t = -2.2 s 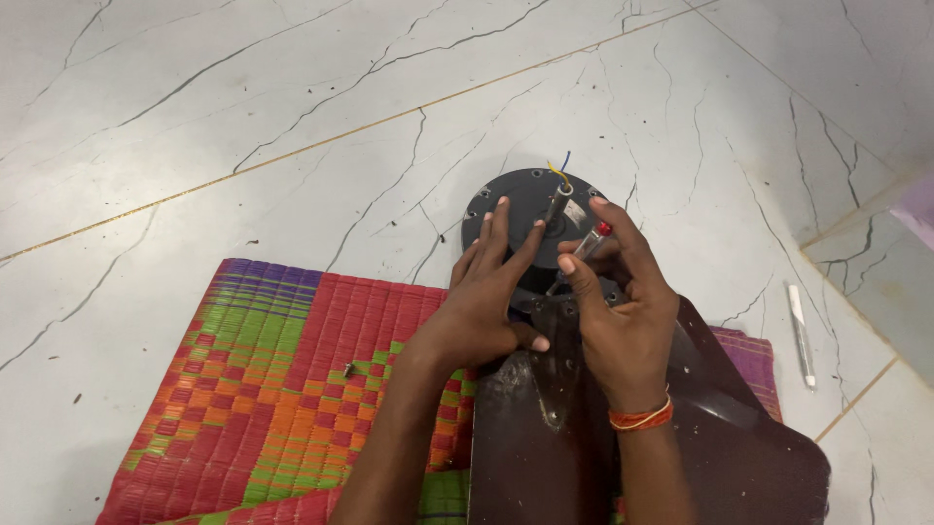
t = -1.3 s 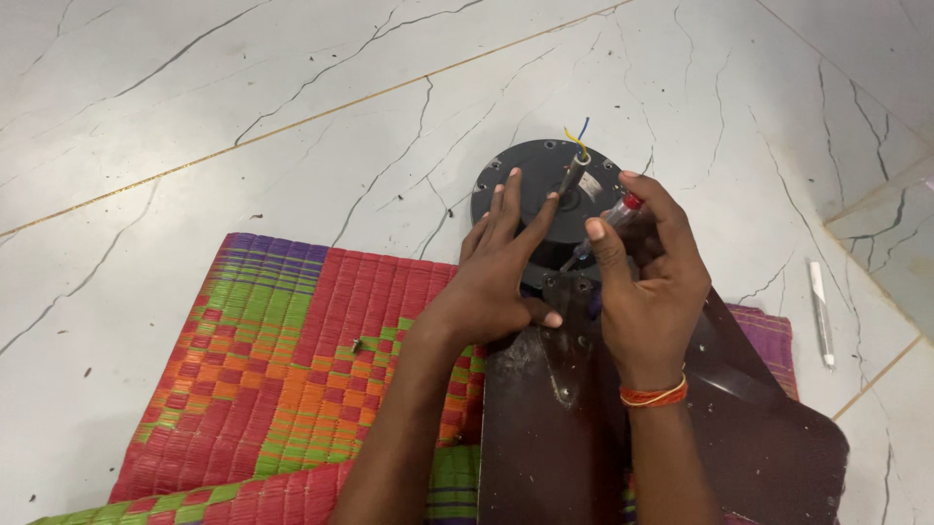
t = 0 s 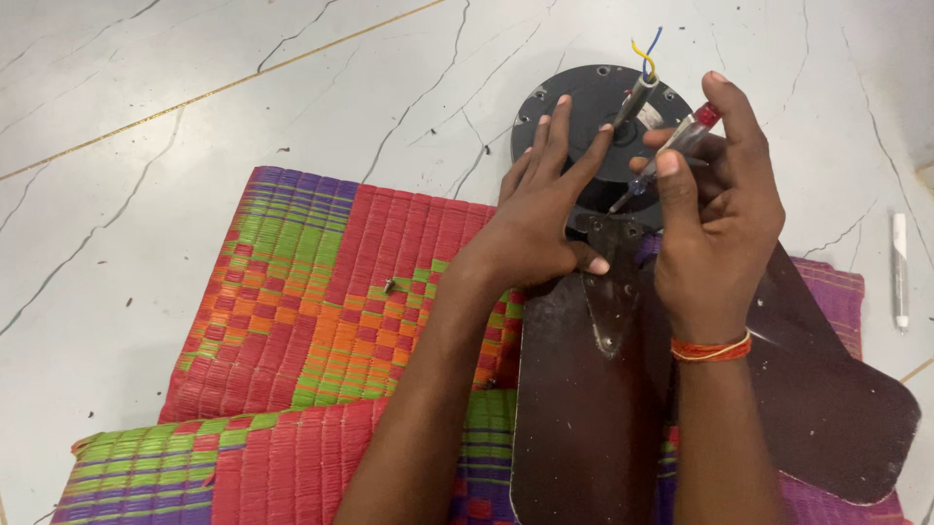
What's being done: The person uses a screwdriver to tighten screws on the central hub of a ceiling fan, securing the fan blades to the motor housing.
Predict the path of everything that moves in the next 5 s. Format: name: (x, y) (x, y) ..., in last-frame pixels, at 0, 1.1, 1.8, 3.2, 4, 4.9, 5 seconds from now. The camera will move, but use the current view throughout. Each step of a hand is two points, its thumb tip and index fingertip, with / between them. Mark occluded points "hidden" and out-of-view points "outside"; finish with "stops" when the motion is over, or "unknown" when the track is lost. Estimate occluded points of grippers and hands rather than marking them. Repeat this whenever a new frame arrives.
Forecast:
clear screwdriver with red cap: (670, 152) (691, 153) (676, 153) (651, 161) (643, 180) stops
left hand: (602, 279)/(609, 120) (602, 276)/(610, 122) (606, 278)/(611, 122) (628, 187)/(638, 112) (629, 201)/(615, 134) (637, 214)/(607, 160) (641, 215)/(612, 162)
right hand: (660, 150)/(715, 89) (683, 148)/(748, 100) (664, 150)/(728, 97) (621, 166)/(676, 112) (621, 175)/(657, 144) (636, 168)/(647, 133) (637, 167)/(651, 137)

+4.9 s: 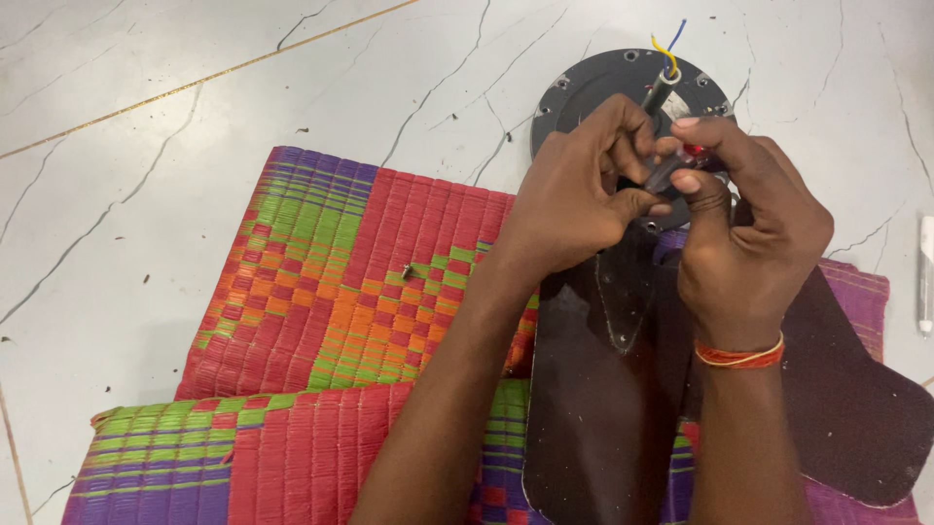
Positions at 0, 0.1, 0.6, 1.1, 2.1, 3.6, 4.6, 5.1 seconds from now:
left hand: (663, 207)/(635, 150) (667, 207)/(640, 152) (655, 203)/(653, 137) (668, 215)/(657, 185) (652, 206)/(648, 182) (653, 196)/(651, 176) (674, 192)/(676, 137) (672, 159)/(679, 124)
right hand: (668, 158)/(683, 122) (669, 158)/(687, 126) (671, 161)/(680, 122) (645, 166)/(668, 139) (666, 162)/(668, 147) (662, 152)/(678, 131) (668, 152)/(686, 116) (699, 146)/(678, 109)

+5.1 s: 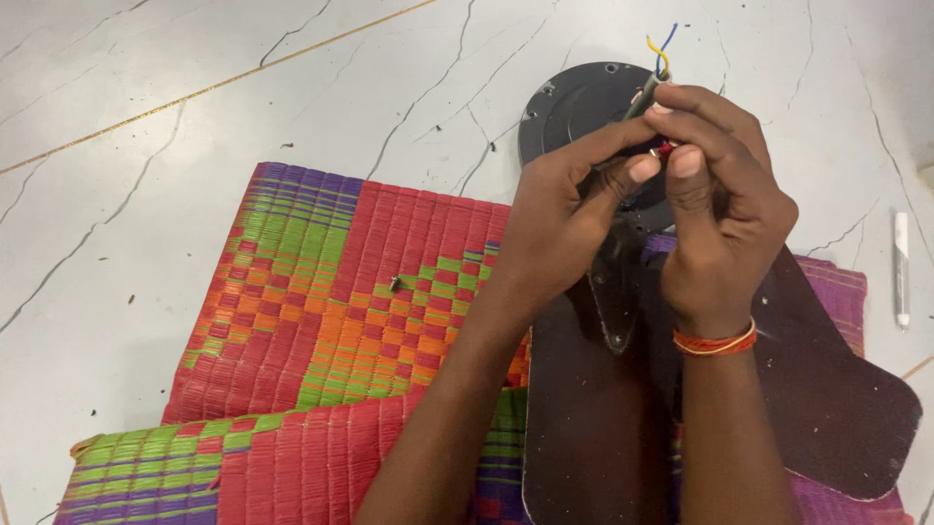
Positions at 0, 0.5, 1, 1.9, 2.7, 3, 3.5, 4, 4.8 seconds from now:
clear screwdriver with red cap: (649, 165) (656, 163) (662, 165) (653, 153) (659, 147) (662, 145) stops
left hand: (652, 166)/(659, 131) (655, 168)/(662, 136) (666, 171)/(671, 130) (652, 152)/(660, 134) (647, 151)/(666, 111) (640, 151)/(665, 117) (656, 145)/(674, 117) stops
right hand: (677, 154)/(656, 118) (696, 144)/(668, 119) (705, 142)/(663, 133) (688, 128)/(645, 116) (693, 129)/(664, 107) (690, 130)/(668, 103) (705, 122)/(677, 104) stops

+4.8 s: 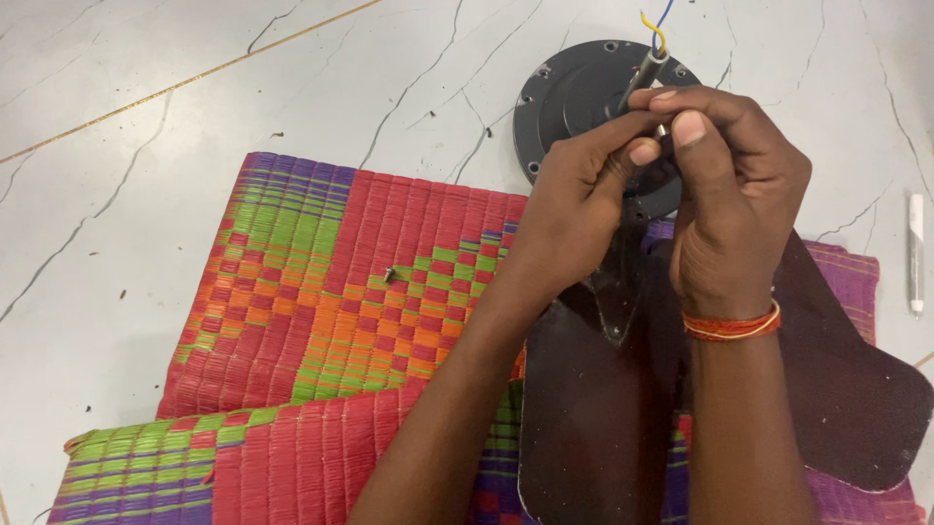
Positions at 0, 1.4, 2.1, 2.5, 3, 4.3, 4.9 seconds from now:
clear screwdriver with red cap: (658, 141) (655, 158) (630, 163) (626, 167) (623, 171) (627, 173) (653, 157)
left hand: (654, 142)/(671, 115) (647, 167)/(664, 141) (614, 283)/(578, 116) stops
right hand: (691, 118)/(669, 102) (684, 139)/(663, 123) (643, 138)/(632, 120) (597, 162)/(626, 112) (601, 162)/(625, 122) (635, 162)/(623, 123) (654, 144)/(667, 99)

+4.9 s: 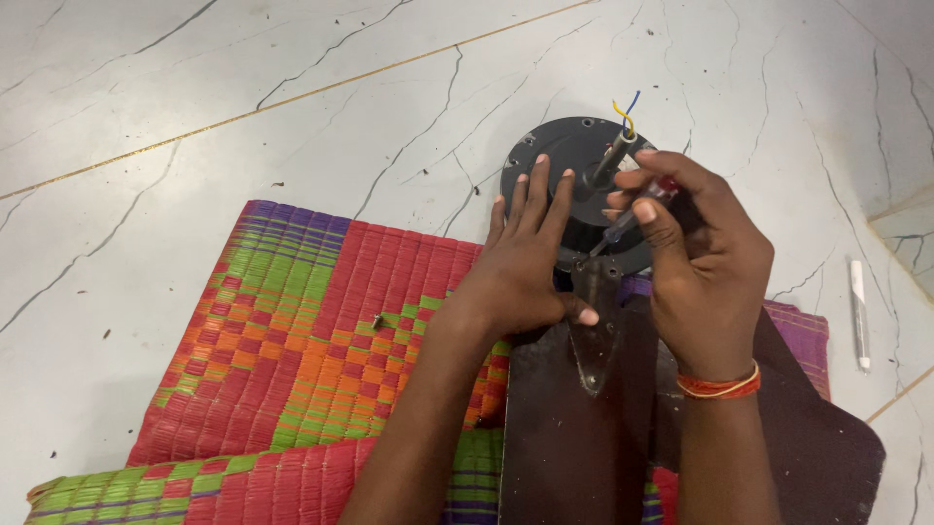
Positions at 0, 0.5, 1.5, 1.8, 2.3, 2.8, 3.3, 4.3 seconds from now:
clear screwdriver with red cap: (636, 213) (683, 210) (666, 210) (682, 212) (684, 213) (669, 212) (655, 215) (631, 223)
left hand: (593, 328)/(565, 168) (595, 329)/(565, 168) (570, 260)/(567, 168) (564, 264)/(563, 179) (573, 262)/(565, 181) (582, 261)/(571, 173) (586, 262)/(568, 167) (587, 281)/(571, 165)
right hand: (637, 202)/(648, 163) (704, 177)/(735, 138) (678, 179)/(702, 150) (703, 179)/(737, 142) (703, 181)/(737, 148) (683, 177)/(719, 146) (646, 184)/(695, 149) (616, 200)/(653, 163)

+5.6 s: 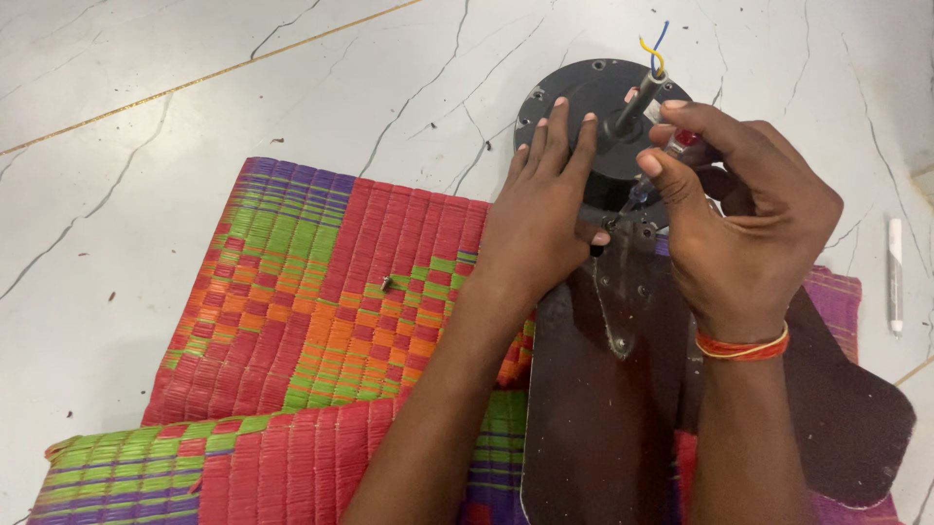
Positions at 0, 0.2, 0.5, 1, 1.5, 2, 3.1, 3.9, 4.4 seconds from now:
clear screwdriver with red cap: (655, 172) (654, 175) (666, 173) (700, 169) (697, 171) (696, 167) (713, 152) (711, 164) (706, 149)
left hand: (604, 241)/(590, 114) (603, 240)/(589, 116) (603, 240)/(590, 114) (602, 238)/(588, 113) (601, 243)/(594, 114) (605, 243)/(601, 111) (613, 244)/(608, 121) (618, 240)/(620, 126) (613, 232)/(623, 124)
right hand: (639, 154)/(674, 106) (634, 151)/(682, 110) (642, 151)/(705, 119) (692, 139)/(758, 117) (693, 150)/(741, 119) (704, 156)/(720, 113) (696, 142)/(770, 63) (711, 136)/(781, 85) (706, 122)/(778, 70)

